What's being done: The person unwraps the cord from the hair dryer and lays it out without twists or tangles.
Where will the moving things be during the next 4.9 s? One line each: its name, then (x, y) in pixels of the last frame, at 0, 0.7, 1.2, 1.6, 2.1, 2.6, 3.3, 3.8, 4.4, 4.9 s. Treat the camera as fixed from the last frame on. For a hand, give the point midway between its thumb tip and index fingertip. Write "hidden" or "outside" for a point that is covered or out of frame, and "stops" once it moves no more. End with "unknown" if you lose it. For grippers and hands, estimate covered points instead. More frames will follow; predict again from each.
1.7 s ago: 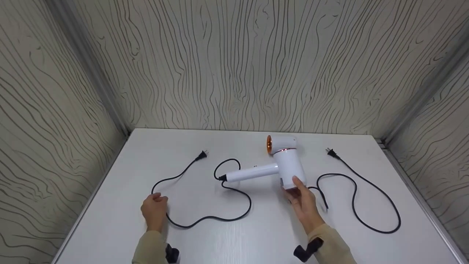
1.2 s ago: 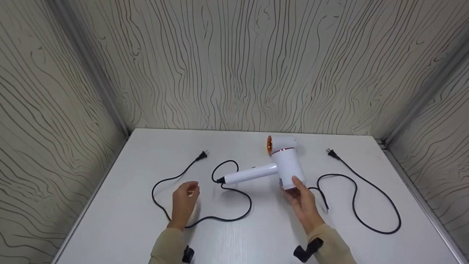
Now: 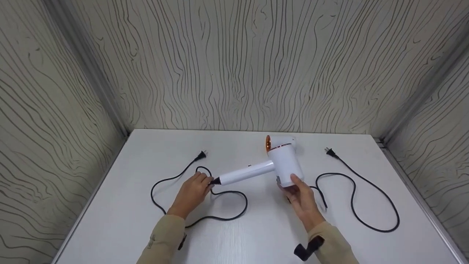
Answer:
white hair dryer: (268, 166) (264, 166) (259, 169) (256, 170) (253, 173) (254, 177) (250, 179) (251, 177) (252, 175) (252, 173)
black power cord: (192, 225) (191, 223) (170, 225) (173, 227) (181, 228) (183, 228) (184, 227) (184, 227) (185, 227) (187, 223)
left hand: (218, 188) (209, 189) (217, 197) (219, 207) (230, 225) (244, 236) (247, 239) (249, 237) (248, 231) (249, 219)
right hand: (296, 179) (291, 180) (287, 178) (286, 174) (281, 171) (279, 172) (275, 177) (273, 180) (280, 197) (288, 209)

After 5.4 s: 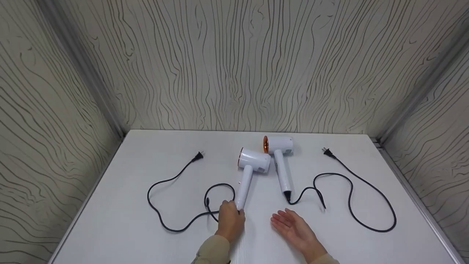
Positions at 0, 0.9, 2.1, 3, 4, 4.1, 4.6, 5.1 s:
white hair dryer: (248, 170) (234, 153) stops
black power cord: (183, 230) (183, 230) (183, 230) (189, 216) (188, 212) (188, 212) (178, 193) (171, 182)
left hand: (245, 215) (241, 196) (226, 205) (206, 212) (205, 214) (204, 213) (186, 202) (176, 190)
right hand: (286, 216) (285, 223) (264, 220) (240, 209) (221, 198) (222, 197) (223, 206) (222, 228)

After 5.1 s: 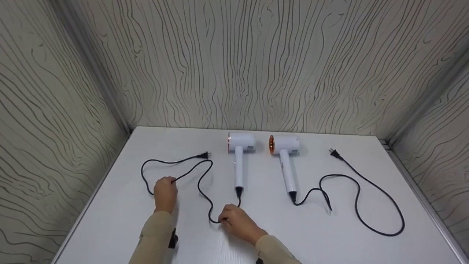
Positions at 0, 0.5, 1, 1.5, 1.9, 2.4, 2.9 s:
left hand: (181, 187) (175, 195) (203, 183) (212, 191) (212, 201) (208, 195) (210, 199)
right hand: (226, 227) (233, 230) (234, 229) (234, 230) stops

